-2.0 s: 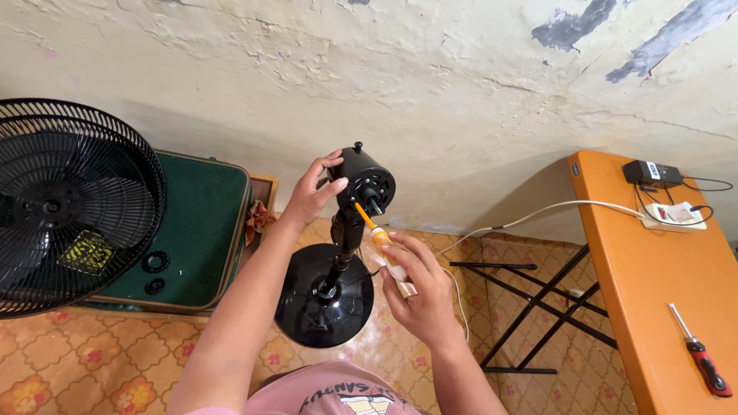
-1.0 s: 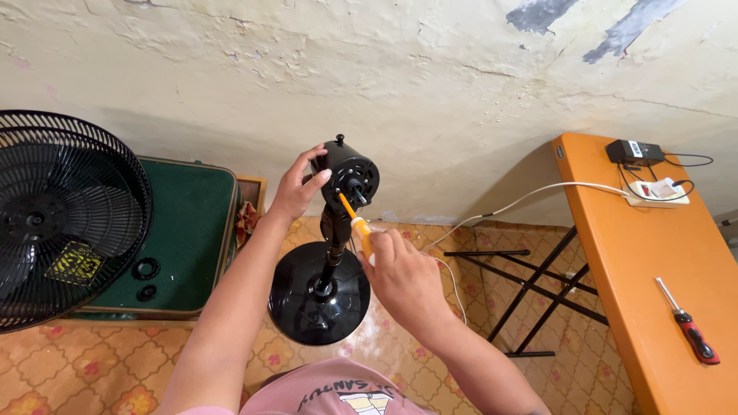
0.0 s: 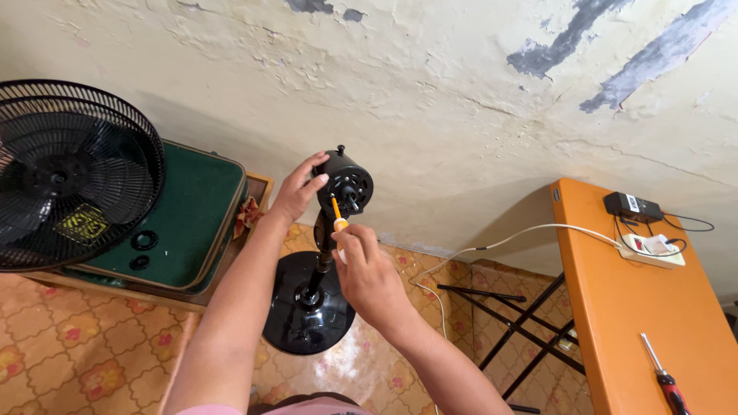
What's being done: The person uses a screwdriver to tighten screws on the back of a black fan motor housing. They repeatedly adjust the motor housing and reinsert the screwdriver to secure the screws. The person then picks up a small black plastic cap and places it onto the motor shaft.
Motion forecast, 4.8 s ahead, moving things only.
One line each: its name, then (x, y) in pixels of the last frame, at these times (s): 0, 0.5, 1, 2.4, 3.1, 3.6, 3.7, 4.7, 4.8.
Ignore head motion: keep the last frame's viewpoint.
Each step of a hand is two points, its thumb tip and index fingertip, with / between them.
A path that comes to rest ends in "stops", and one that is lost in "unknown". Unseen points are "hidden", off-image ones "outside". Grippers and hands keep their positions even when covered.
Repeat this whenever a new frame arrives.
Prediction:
orange and white screwdriver: (341, 225) (350, 224) (347, 231) (348, 232) (340, 232) (346, 224) (344, 224) (364, 227) (363, 227)
right hand: (335, 255)/(338, 235) (355, 256)/(358, 230) (339, 251)/(363, 232) (342, 256)/(363, 243) (335, 261)/(359, 242) (346, 244)/(362, 223) (339, 256)/(361, 229) (370, 236)/(387, 238) (368, 238)/(388, 228)

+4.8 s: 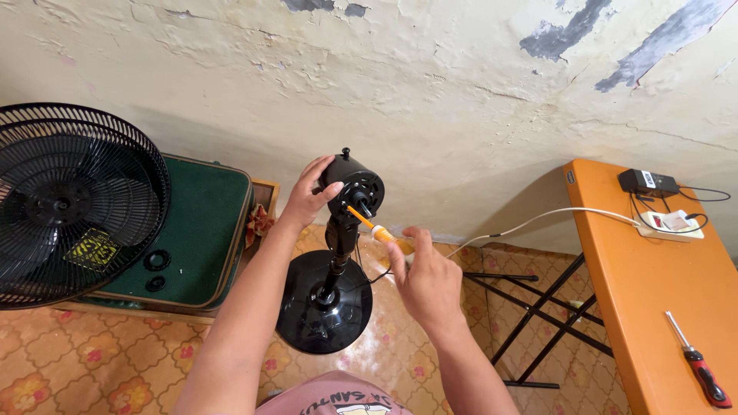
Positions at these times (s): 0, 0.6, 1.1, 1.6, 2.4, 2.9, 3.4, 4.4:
orange and white screwdriver: (383, 235) (385, 231) (379, 244) (370, 240) stops
left hand: (339, 186)/(333, 159) (340, 193)/(332, 162) (335, 200)/(323, 168) (332, 198)/(319, 165) stops
right hand: (389, 247)/(408, 234) (392, 246)/(412, 232) (376, 260)/(402, 251) (371, 260)/(381, 252) (378, 270)/(388, 252) (384, 264)/(397, 247) (376, 266)/(400, 256) (377, 276)/(384, 248)

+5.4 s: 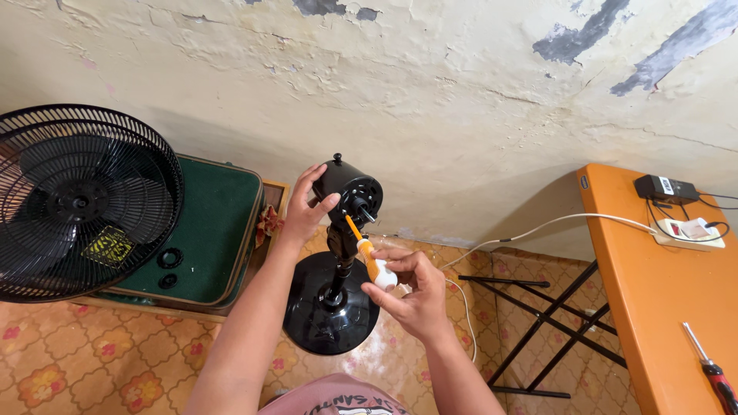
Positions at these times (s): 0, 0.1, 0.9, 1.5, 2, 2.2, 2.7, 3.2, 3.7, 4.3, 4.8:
orange and white screwdriver: (369, 252) (369, 245) (367, 248) (377, 251) (368, 251) (372, 250) (377, 244) (371, 254) (376, 249) (378, 252) (385, 242)
left hand: (337, 198)/(325, 167) (336, 198)/(324, 167) (334, 198)/(323, 168) (335, 200)/(324, 169) (335, 199)/(324, 169) (334, 199)/(324, 170) (335, 201)/(324, 170) (335, 199)/(324, 168) (333, 198)/(323, 168) (335, 194)/(322, 163) (336, 218)/(326, 182)
right hand: (369, 283)/(391, 266) (368, 279)/(375, 259) (366, 288)/(374, 266) (371, 274)/(393, 250) (374, 289)/(381, 261) (373, 282)/(396, 260) (377, 276)/(386, 252) (370, 280)/(398, 273) (373, 281)/(394, 258) (369, 275)/(400, 258) (392, 255)/(409, 243)

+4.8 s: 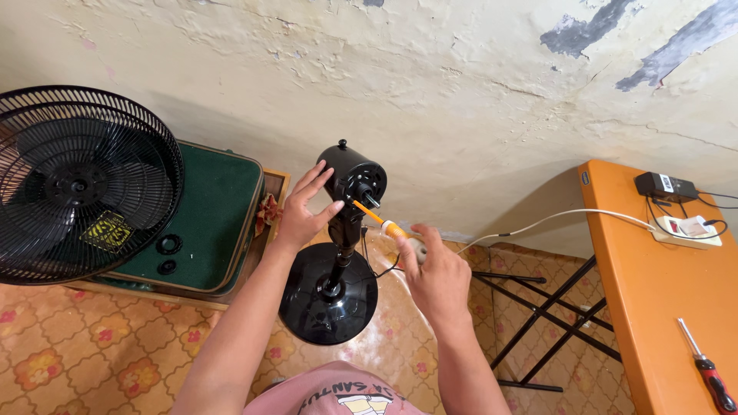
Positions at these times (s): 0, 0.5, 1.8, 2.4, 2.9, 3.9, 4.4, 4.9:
orange and white screwdriver: (392, 229) (390, 229) (384, 234) (378, 229) (380, 230) (376, 236) stops
left hand: (342, 205)/(332, 170) (339, 209)/(334, 153) (338, 206)/(329, 156) (349, 224)/(352, 224) (361, 218)/(371, 223) (354, 217)/(367, 215) (353, 211)/(367, 212) (355, 205)/(362, 212)
right hand: (398, 242)/(415, 231) (397, 248)/(415, 238) (387, 247)/(409, 248) (382, 257)/(404, 235) (377, 251)/(405, 238) (375, 262)/(404, 261) (370, 266)/(392, 243) (375, 264)/(389, 239)

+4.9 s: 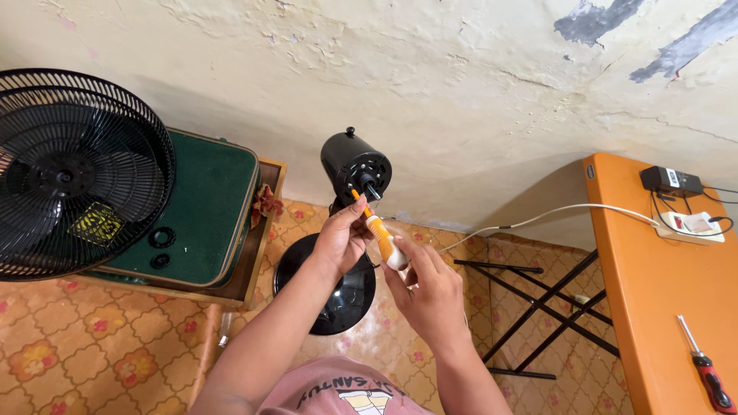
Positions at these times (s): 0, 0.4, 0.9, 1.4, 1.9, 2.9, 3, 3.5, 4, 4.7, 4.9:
orange and white screwdriver: (379, 232) (386, 231) (379, 233) (394, 227) (395, 236) (395, 246) stops
black fan motor housing on stand: (355, 165) (355, 165) (355, 165) (355, 165) (360, 169) (347, 176) (346, 174) (346, 176) stops
left hand: (358, 200)/(364, 206) (356, 200)/(366, 204) (352, 200)/(366, 200) (337, 174)/(328, 198) (343, 160)/(343, 138) (342, 192)/(328, 150) (341, 190)/(326, 149) (340, 198)/(325, 150) (340, 206)/(325, 149) stops
right hand: (382, 265)/(396, 239) (388, 262)/(410, 238) (380, 265)/(405, 251) (400, 250)/(418, 234) (402, 259)/(418, 244) (396, 263)/(412, 250) (395, 257)/(412, 249) (398, 250)/(417, 239) (399, 255)/(407, 243) (402, 262)/(415, 253) (397, 255)/(413, 250)

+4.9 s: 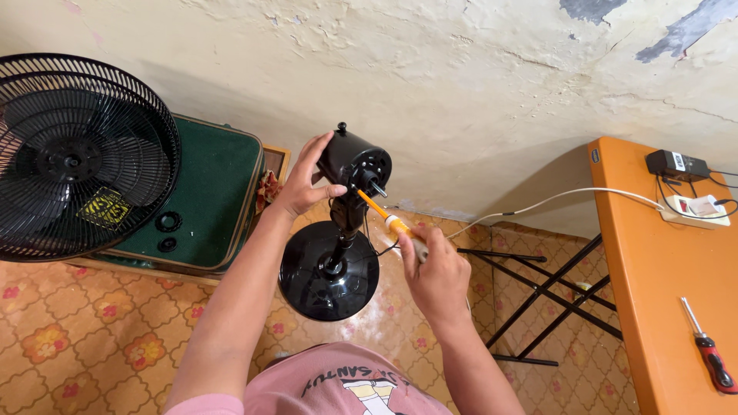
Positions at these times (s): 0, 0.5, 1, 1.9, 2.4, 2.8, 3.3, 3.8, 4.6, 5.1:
orange and white screwdriver: (397, 226) (396, 221) (388, 226) (397, 214) (391, 213) (392, 213) (395, 211) (396, 209) (389, 212) (389, 213)
black fan motor housing on stand: (355, 163) (352, 160) (349, 158) (357, 150) (369, 154) (366, 154) (369, 151) (373, 151) stops
left hand: (343, 191)/(332, 132) (342, 188)/(329, 132) (338, 185)/(324, 130) (342, 175)/(314, 133) (346, 177)/(332, 144) (350, 186)/(328, 148) (359, 190)/(335, 153) (366, 194)/(355, 161) (368, 191)/(358, 162) (366, 195)/(362, 178)
right hand: (400, 236)/(416, 231) (408, 229)/(425, 230) (393, 249)/(414, 234) (402, 235)/(414, 220) (392, 234)/(399, 221) (397, 243)/(407, 226) (400, 240)/(410, 223) (402, 238)/(410, 220) (385, 228)/(400, 223) (393, 241)/(408, 223)

